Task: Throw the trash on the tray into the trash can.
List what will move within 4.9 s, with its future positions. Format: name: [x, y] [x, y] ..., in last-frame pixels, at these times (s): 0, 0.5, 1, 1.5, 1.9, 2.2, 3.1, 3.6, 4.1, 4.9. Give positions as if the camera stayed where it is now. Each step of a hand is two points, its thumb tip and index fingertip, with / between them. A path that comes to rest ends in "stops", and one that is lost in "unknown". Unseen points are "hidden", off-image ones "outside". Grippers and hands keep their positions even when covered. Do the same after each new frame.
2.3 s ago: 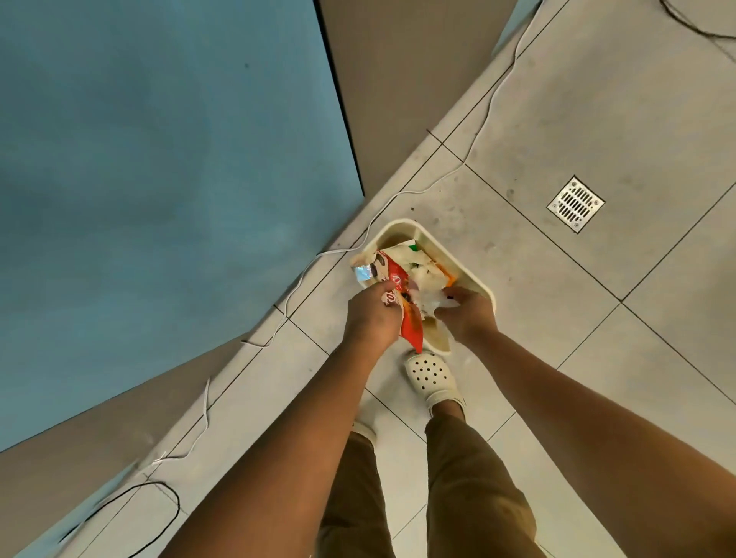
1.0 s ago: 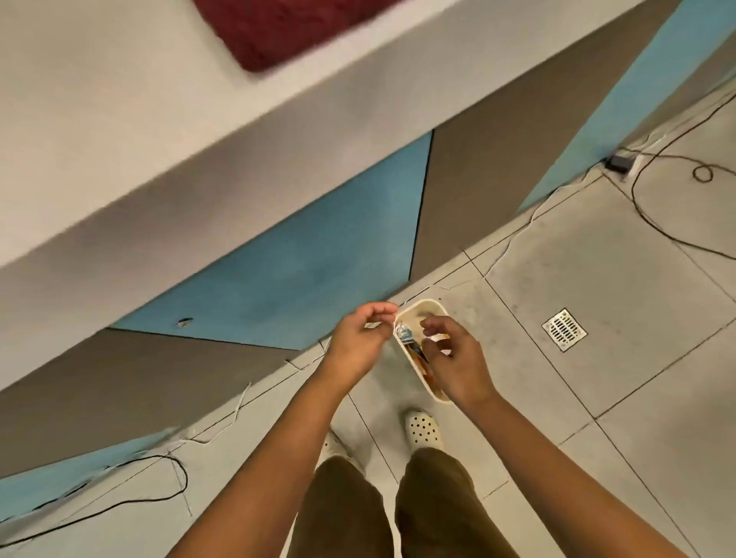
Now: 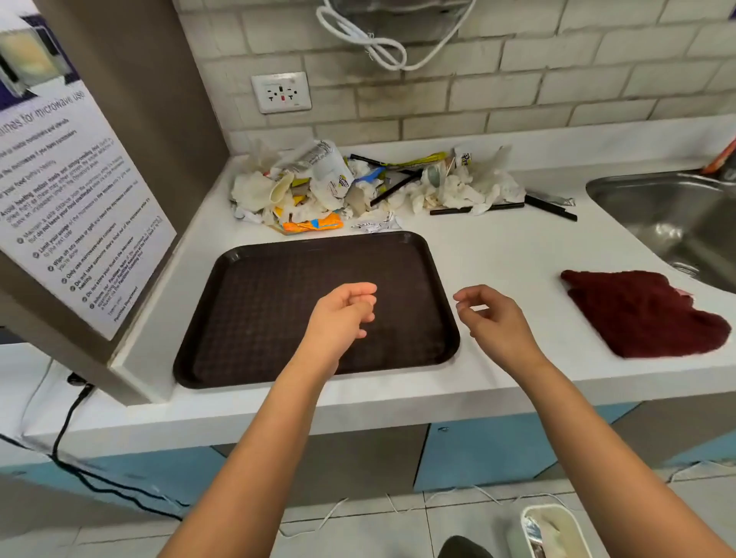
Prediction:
flattened white paper cup: [253, 190] [253, 190] [253, 183] [267, 179] [242, 147] [246, 132] [465, 304] [575, 481] [563, 536] [559, 529]
crumpled paper scrap with black writing: [377, 223] [377, 223] [377, 223] [370, 221] [385, 192] [406, 178] [568, 302] [642, 484] outside outside
left hand: [366, 297]/[376, 284] [320, 246]/[326, 234] [289, 206]/[281, 177] [259, 174]/[253, 159] [226, 138]/[211, 122] [228, 132]/[204, 121] [427, 298]/[435, 290] [552, 474]/[549, 459] [561, 546]/[544, 527] [562, 532]/[548, 525]
right hand: [460, 303]/[451, 298] [414, 244]/[406, 237] [374, 220]/[369, 213] [379, 221]/[373, 221] [392, 196]/[388, 191] [409, 187]/[409, 180] [564, 307]/[567, 300] [645, 497]/[638, 493] outside outside

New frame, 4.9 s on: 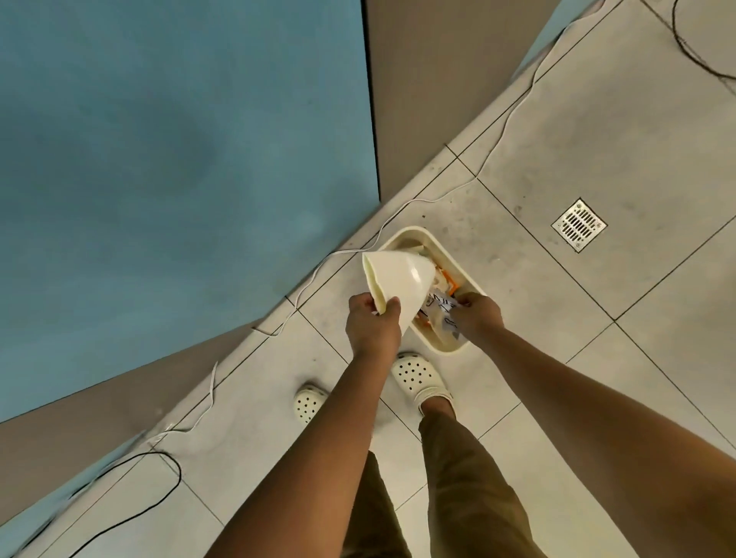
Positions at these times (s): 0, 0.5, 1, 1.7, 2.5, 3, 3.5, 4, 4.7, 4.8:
flattened white paper cup: [399, 282] [418, 278] [433, 290] stops
left hand: [393, 298]/[377, 296] [418, 310]/[403, 308] [362, 341]/[366, 325] unknown
right hand: [459, 316]/[448, 306] [465, 301]/[453, 295] [447, 329]/[437, 327] unknown

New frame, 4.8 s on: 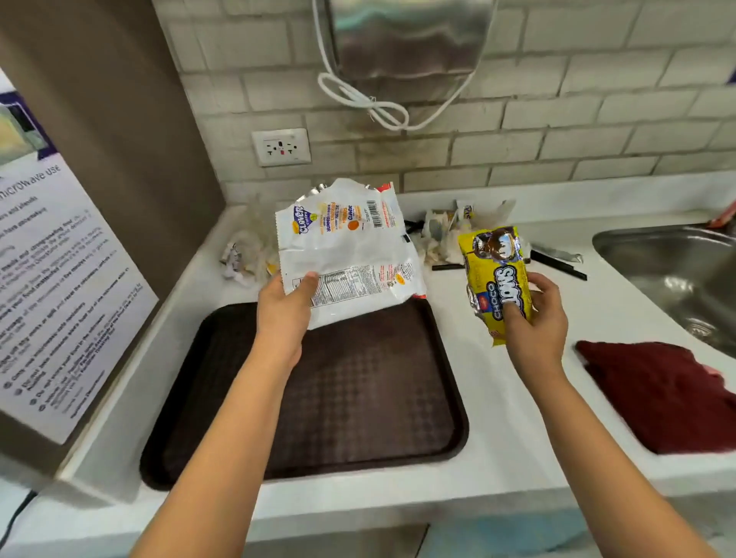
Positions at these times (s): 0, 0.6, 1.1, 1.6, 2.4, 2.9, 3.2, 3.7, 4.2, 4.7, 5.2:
white and orange snack bag: [347, 251] [478, 381] outside outside outside outside outside outside outside outside outside
yellow chocolate snack wrapper: [497, 282] [671, 420] outside outside outside outside outside outside outside outside outside
left hand: [313, 272]/[313, 256] [437, 416]/[441, 395] outside outside outside outside outside outside outside outside unknown
right hand: [508, 303]/[522, 276] [689, 459]/[716, 434] outside outside outside outside outside outside outside outside unknown

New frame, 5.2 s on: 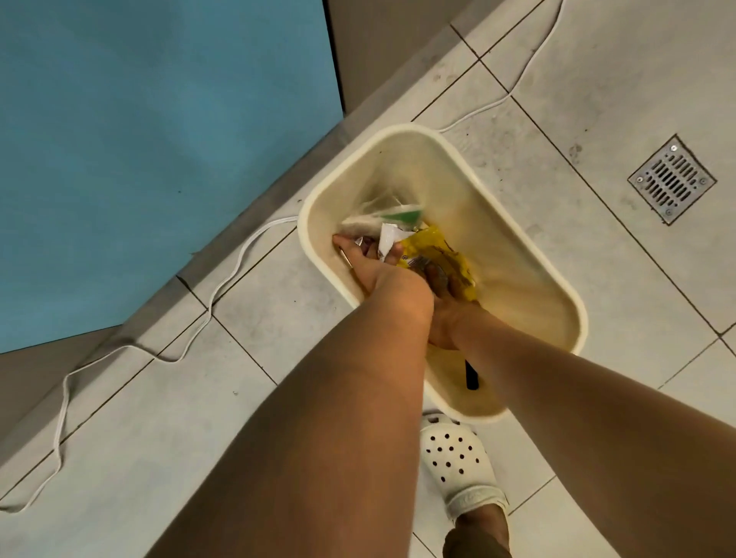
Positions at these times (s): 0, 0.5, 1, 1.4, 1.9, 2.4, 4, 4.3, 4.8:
white and orange snack bag: [404, 239] [403, 235] [409, 314] [425, 297] [426, 293] [430, 272] [429, 323] stops
yellow chocolate snack wrapper: [464, 257] [450, 251] [479, 278] [479, 254] [441, 242] [421, 236] [429, 294] stops

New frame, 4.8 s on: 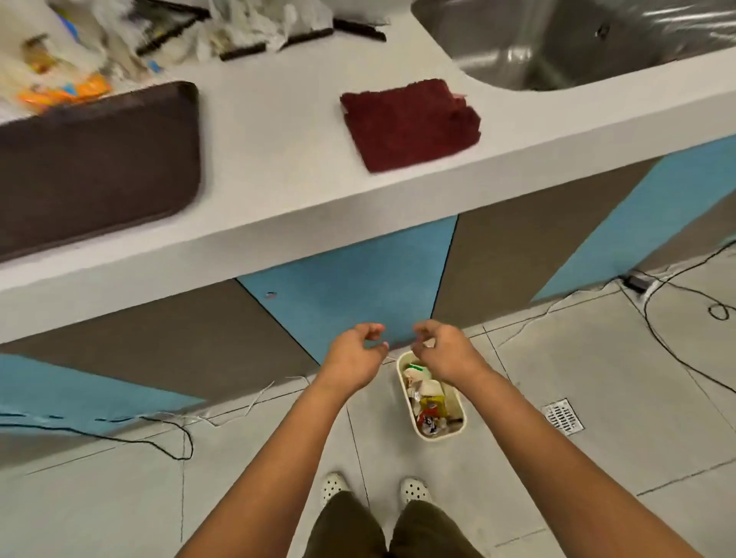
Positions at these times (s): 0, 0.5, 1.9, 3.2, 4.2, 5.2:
crumpled white tissue: hidden [104, 6] [104, 6] outside [141, 1] outside
translucent plastic bag: [301, 16] [301, 16] [301, 16] outside [254, 24] outside
left hand: [384, 341]/[382, 326] [260, 218]/[265, 202] [109, 19]/[106, 6] outside outside outside
right hand: [413, 344]/[411, 328] [313, 227]/[303, 218] outside outside [261, 27]/[263, 18] outside

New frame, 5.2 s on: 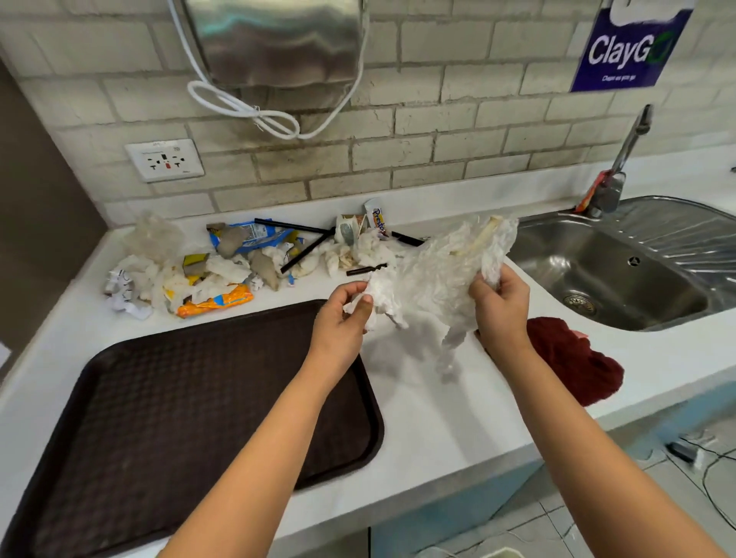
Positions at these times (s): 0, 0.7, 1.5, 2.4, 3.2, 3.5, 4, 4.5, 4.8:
crumpled white tissue: [383, 295] [518, 516] outside outside outside outside stops
translucent plastic bag: [451, 274] [613, 449] outside outside outside stops
left hand: [367, 294]/[371, 284] [510, 527]/[512, 513] outside outside outside outside outside outside/[620, 545] [603, 531]/[606, 499]
right hand: [471, 286]/[468, 287] [670, 485]/[674, 480] outside outside outside outside outside outside [612, 526]/[592, 492]

